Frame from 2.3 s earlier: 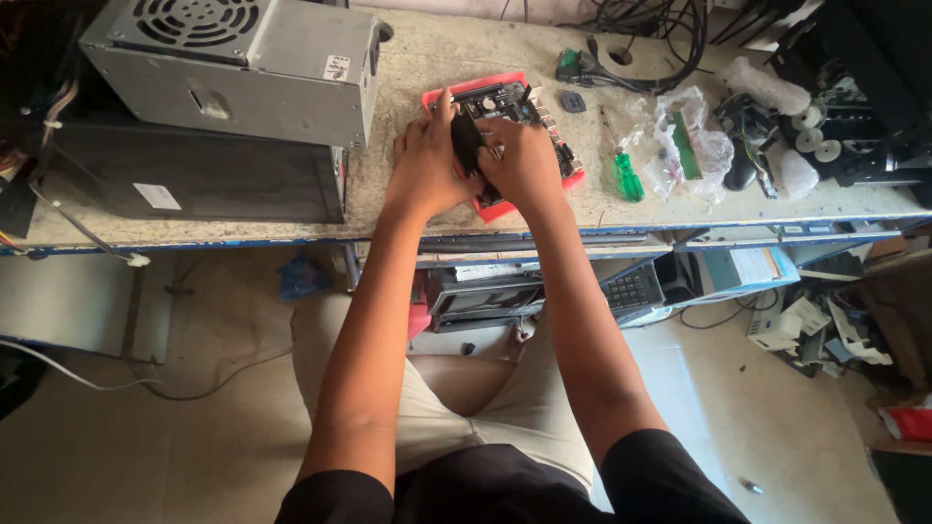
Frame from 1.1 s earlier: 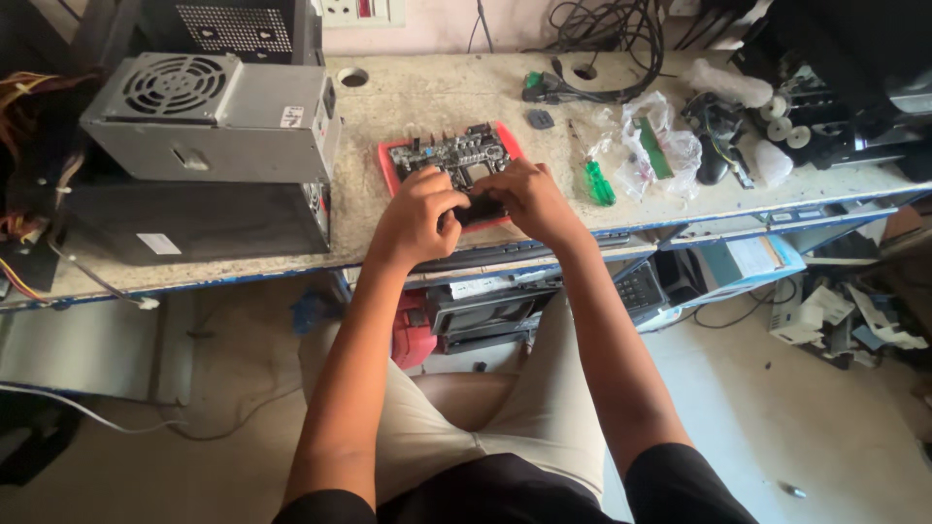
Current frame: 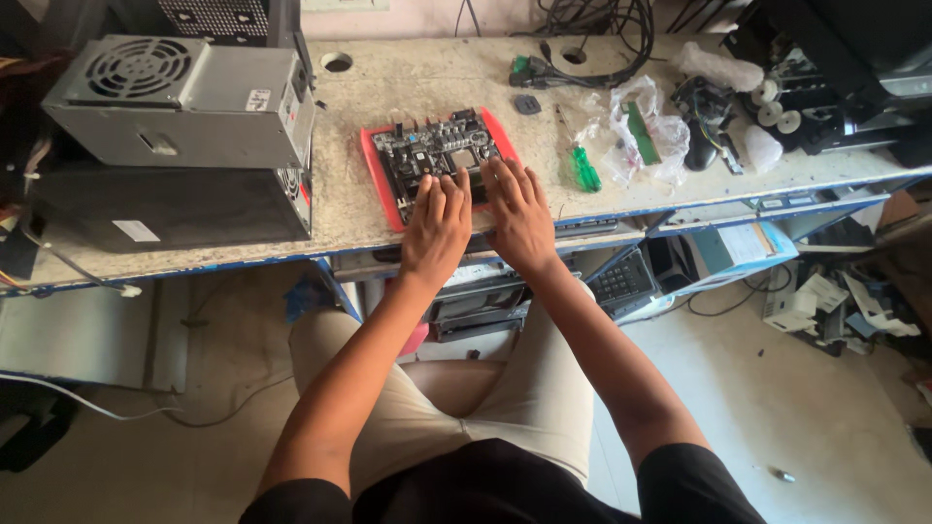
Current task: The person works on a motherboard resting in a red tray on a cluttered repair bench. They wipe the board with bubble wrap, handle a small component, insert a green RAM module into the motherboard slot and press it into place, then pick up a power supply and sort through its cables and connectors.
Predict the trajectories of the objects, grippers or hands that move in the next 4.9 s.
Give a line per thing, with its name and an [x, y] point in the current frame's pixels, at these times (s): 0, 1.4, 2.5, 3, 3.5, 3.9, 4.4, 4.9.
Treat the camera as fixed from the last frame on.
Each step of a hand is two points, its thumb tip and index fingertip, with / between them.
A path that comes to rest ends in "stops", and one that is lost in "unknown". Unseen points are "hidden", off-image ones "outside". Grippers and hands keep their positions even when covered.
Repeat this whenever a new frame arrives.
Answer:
black motherboard: [437, 163] [437, 163] [437, 163] [437, 163] [442, 160] [429, 127] [420, 130] [420, 130]
red tray: [440, 169] [440, 169] [440, 169] [440, 169] [444, 164] [429, 131] [421, 134] [421, 134]
green RAM module: [475, 180] [476, 191] [446, 148] stops
grey power supply unit: [182, 99] [182, 99] [182, 99] [182, 99] [182, 99] [182, 99] [182, 99] [244, 89]
multicolored power cable bundle: [20, 160] [20, 160] [20, 160] [20, 160] [20, 160] [20, 160] [20, 160] [6, 143]
left hand: [458, 209]/[459, 169] [459, 204]/[451, 179] [443, 244]/[415, 189] [442, 246]/[419, 192] [435, 220]/[404, 182] [402, 177]/[367, 135] [383, 165]/[344, 128] [386, 160]/[358, 139]
right hand: [489, 226]/[486, 164] [469, 230]/[482, 170] [476, 243]/[524, 165] [479, 237]/[517, 169] [482, 211]/[514, 164] [459, 165]/[502, 109] [243, 182]/[241, 72] [345, 113]/[395, 47]

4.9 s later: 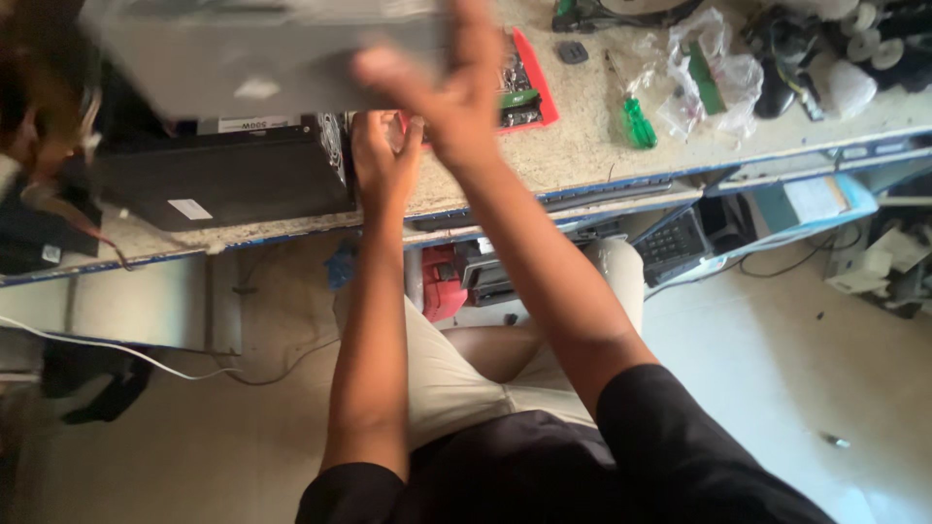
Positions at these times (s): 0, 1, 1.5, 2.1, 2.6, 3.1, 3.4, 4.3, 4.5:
grey power supply unit: [277, 51] [556, 143] [551, 141] [559, 144] [544, 140] [536, 147] stops
multicolored power cable bundle: [51, 124] [411, 185] [405, 185] [391, 204] [391, 206] [398, 237] [400, 244] [397, 199] [386, 188]
left hand: [423, 121]/[393, 100] [367, 110]/[399, 117] [360, 114]/[401, 121] [356, 133]/[393, 124] [360, 140]/[384, 145] [357, 227]/[365, 209] [352, 250]/[358, 239] [374, 216]/[379, 203] [345, 201]/[351, 189]
right hand: [382, 71]/outside [613, 119]/[604, 111] [610, 115]/[599, 110] [619, 122]/[630, 105] [582, 123]/[589, 91] [465, 157]/[490, 129] [473, 148]/[492, 129] [469, 148]/[484, 122] [476, 166]/[482, 117]

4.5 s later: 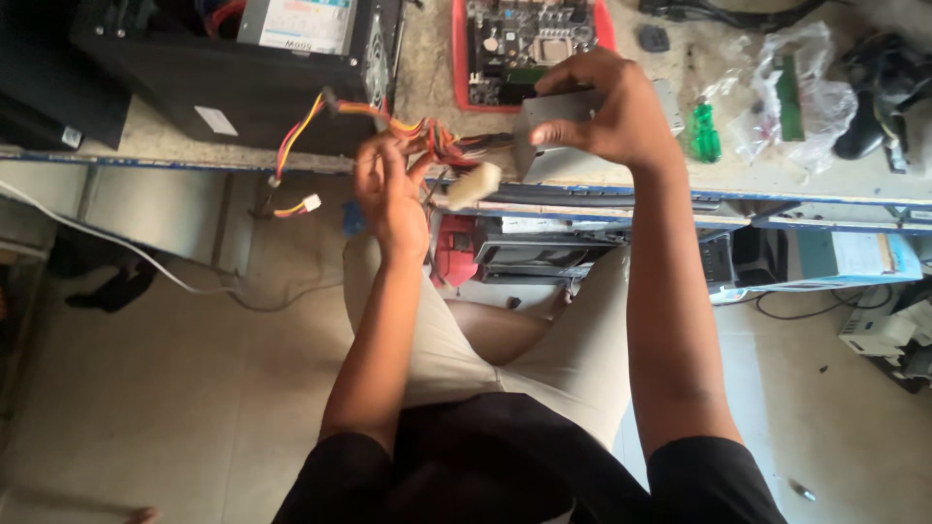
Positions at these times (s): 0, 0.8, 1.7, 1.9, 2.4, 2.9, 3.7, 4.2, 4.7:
multicolored power cable bundle: [434, 143] [423, 195] [377, 176] [369, 176] [382, 176] [426, 204] stops
left hand: [387, 147]/[395, 135] [439, 226]/[432, 216] [327, 169]/[382, 175] [332, 175]/[383, 177] [359, 182]/[380, 180] [361, 204]/[337, 222] [395, 219]/[401, 226] [374, 180]/[374, 168] [323, 169]/[331, 165]
right hand: [532, 141]/[550, 89] [545, 99]/[562, 83] [555, 93]/[566, 89] [554, 92]/[565, 86] [556, 91]/[567, 85] [556, 92]/[565, 86] [555, 94]/[563, 87] stops

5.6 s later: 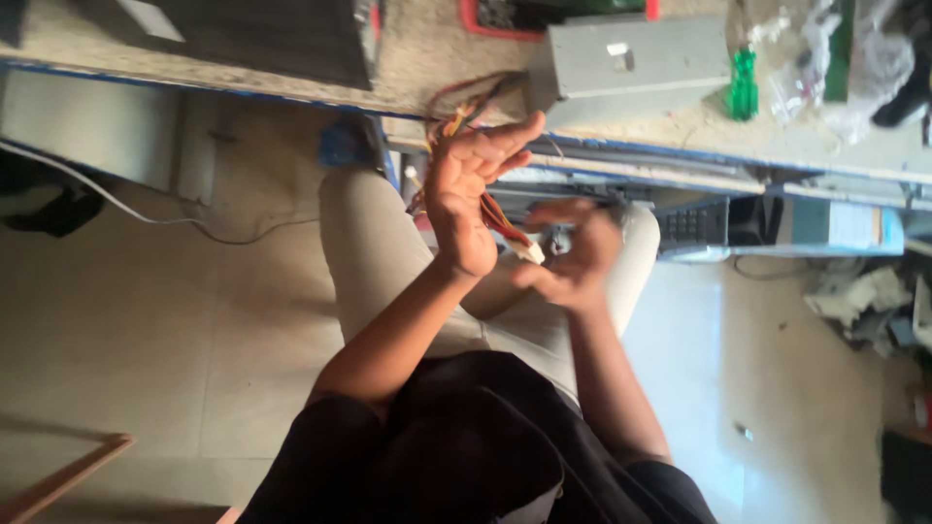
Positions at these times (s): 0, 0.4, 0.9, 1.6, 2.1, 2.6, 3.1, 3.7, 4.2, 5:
multicolored power cable bundle: [463, 138] [495, 168] [499, 176] [503, 178] [493, 175] [490, 180] [471, 158] [481, 151] [480, 144] [489, 138]
left hand: [449, 202]/[497, 150] [466, 207]/[503, 162] [438, 218]/[479, 168] [442, 225]/[488, 188] [489, 235]/[493, 229] [489, 233]/[488, 231] [529, 234]/[527, 214] [531, 218]/[522, 210] [512, 233]/[516, 226] [523, 227]/[525, 218]
right hand: [514, 275]/[549, 214] [567, 222]/[536, 217] [560, 237]/[529, 231] [552, 251]/[536, 231] [551, 243]/[535, 228] [554, 239]/[539, 229] [553, 233]/[537, 224] [553, 229]/[532, 223] [579, 243]/[538, 222] [543, 254]/[550, 211]

